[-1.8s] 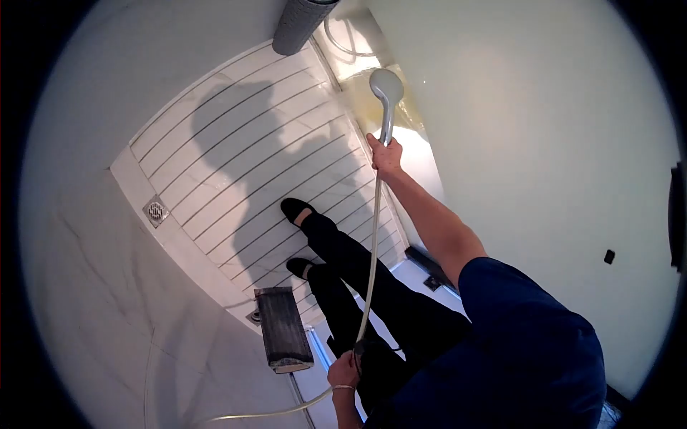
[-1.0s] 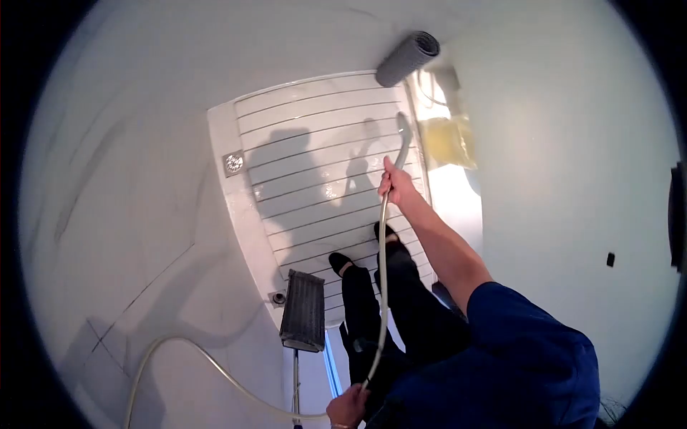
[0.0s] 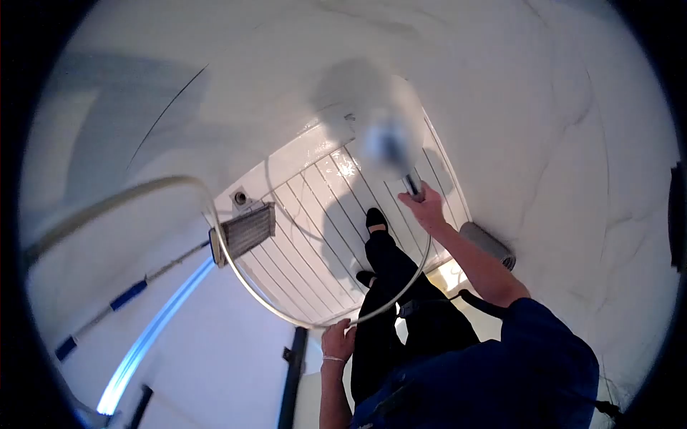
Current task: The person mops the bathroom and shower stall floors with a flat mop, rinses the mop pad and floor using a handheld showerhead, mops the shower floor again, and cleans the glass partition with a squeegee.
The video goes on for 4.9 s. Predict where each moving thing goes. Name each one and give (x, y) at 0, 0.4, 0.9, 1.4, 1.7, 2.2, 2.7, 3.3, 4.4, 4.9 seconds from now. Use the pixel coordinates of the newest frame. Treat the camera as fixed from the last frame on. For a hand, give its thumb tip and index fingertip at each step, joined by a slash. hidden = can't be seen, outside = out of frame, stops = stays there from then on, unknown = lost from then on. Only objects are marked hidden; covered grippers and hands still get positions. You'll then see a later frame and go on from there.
chrome handheld showerhead: (393, 153) (291, 276) (351, 351) (320, 341) (287, 313) (336, 315) (292, 274) (280, 257) (343, 202) (328, 192)
left hand: (354, 328)/(349, 322) (384, 350)/(379, 345) (439, 338)/(423, 333) (442, 325)/(433, 322) (445, 318)/(433, 317) (425, 325)/(415, 322) (322, 322)/(302, 321) (216, 250)/(205, 239) (216, 250)/(206, 247) (229, 260)/(224, 268)
right hand: (400, 196)/(414, 195) (330, 270)/(325, 258) (356, 335)/(351, 331) (324, 328)/(318, 326) (307, 312)/(305, 302) (346, 301)/(341, 295) (312, 276)/(310, 268) (288, 273)/(288, 266) (341, 215)/(334, 227) (312, 225)/(319, 232)

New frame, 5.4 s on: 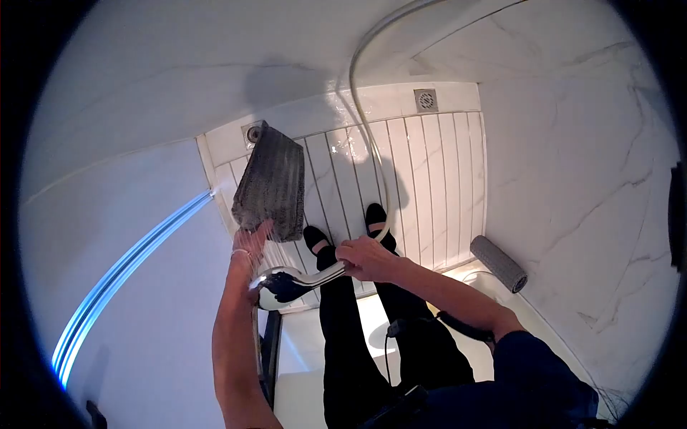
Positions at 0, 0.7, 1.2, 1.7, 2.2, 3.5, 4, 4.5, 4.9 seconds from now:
chrome handheld showerhead: (290, 285) (295, 275) (288, 234) (313, 241) (312, 242) (320, 216) (335, 211) (529, 194) (491, 180)
flat mop with blue grips and gray pad: (270, 184) (244, 184) (276, 180) (301, 184) (295, 184) (286, 171) (288, 177) (293, 192) (298, 194)
left hand: (267, 233)/(263, 220) (246, 240)/(240, 224) (259, 229)/(266, 218) (285, 236)/(295, 223) (279, 233)/(293, 220) (284, 223)/(309, 225) (287, 227)/(316, 225) (288, 231)/(306, 248) (300, 234)/(294, 239)
right hand: (348, 273)/(343, 261) (348, 268)/(341, 254) (339, 248)/(341, 233) (359, 248)/(360, 235) (359, 248)/(361, 236) (364, 237)/(365, 221) (376, 234)/(380, 217) (508, 195)/(496, 204) (476, 201)/(470, 216)

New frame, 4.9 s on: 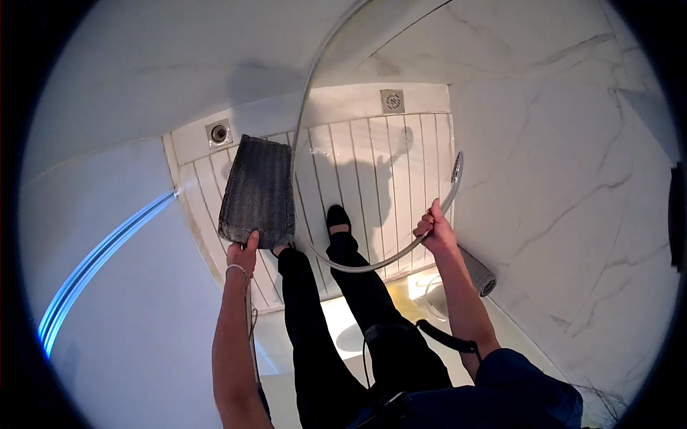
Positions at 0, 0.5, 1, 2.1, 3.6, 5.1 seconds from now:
chrome handheld showerhead: (456, 178) (335, 234) (274, 253) (253, 266) (415, 190) (512, 207)
flat mop with blue grips and gray pad: (259, 193) (261, 191) (263, 189) (264, 196) (258, 231) (251, 201)
left hand: (255, 232)/(250, 238) (261, 222)/(259, 242) (261, 246)/(252, 230) (272, 262)/(255, 254) (258, 266)/(264, 276) (234, 217)/(222, 207)
right hand: (440, 199)/(434, 215) (365, 257)/(376, 244) (327, 257)/(332, 239) (307, 258)/(310, 242) (406, 221)/(413, 214) (473, 209)/(465, 216)

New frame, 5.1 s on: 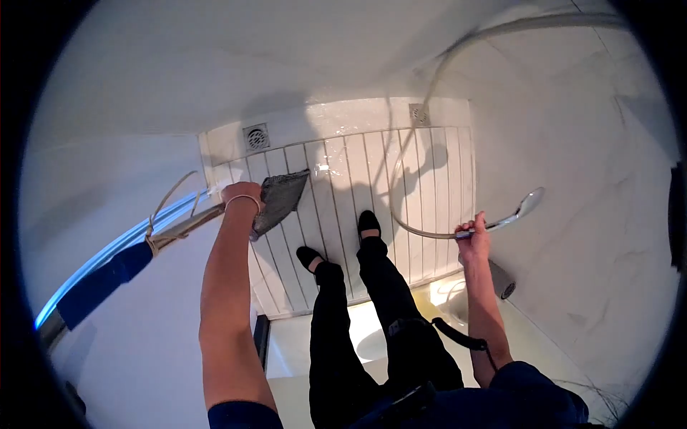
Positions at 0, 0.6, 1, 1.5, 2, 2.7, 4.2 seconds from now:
chrome handheld showerhead: (521, 209) (514, 189) (597, 254) (590, 248) (632, 237) hidden hidden
left hand: (260, 206)/(249, 197) (276, 256)/(263, 242) (249, 365)/(248, 366) (291, 400)/(253, 356) unknown
right hand: (482, 212)/(475, 218) (471, 214)/(463, 226) (580, 246)/(570, 257) (571, 245)/(562, 265) (611, 260)/(597, 261) unknown

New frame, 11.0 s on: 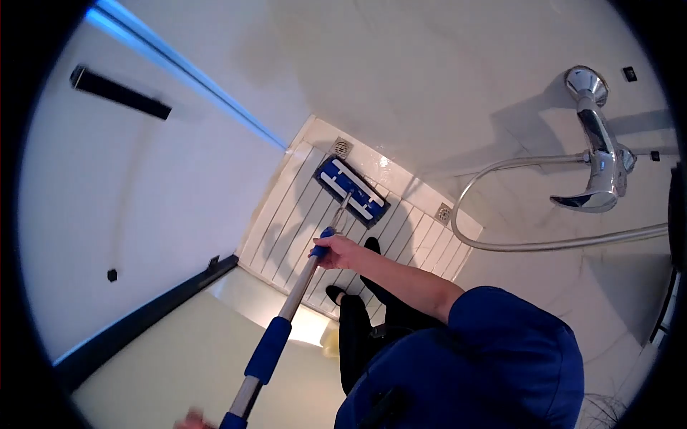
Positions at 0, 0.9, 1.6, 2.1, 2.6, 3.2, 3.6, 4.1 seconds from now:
flat mop with blue grips and gray pad: (351, 191) (363, 184) (356, 192) (365, 180) (360, 161) stops
frosted glass door with black handle: (134, 188) (134, 188) (134, 188) (134, 188) (134, 188) (120, 203) (183, 392) (183, 387)
left hand: outside/(179, 405) (361, 161)/(356, 155) (331, 5)/(325, 42) (370, 106)/(370, 98) (201, 125)/(181, 113) (209, 161)/(185, 161) (310, 420)/(279, 421) (349, 387)/(344, 388)
right hand: (315, 234)/(314, 243) (391, 249)/(391, 249) (399, 222)/(401, 218) (358, 185)/(363, 178) (384, 239)/(384, 236) (417, 251)/(415, 246) (402, 261)/(398, 256) (340, 250)/(338, 246)

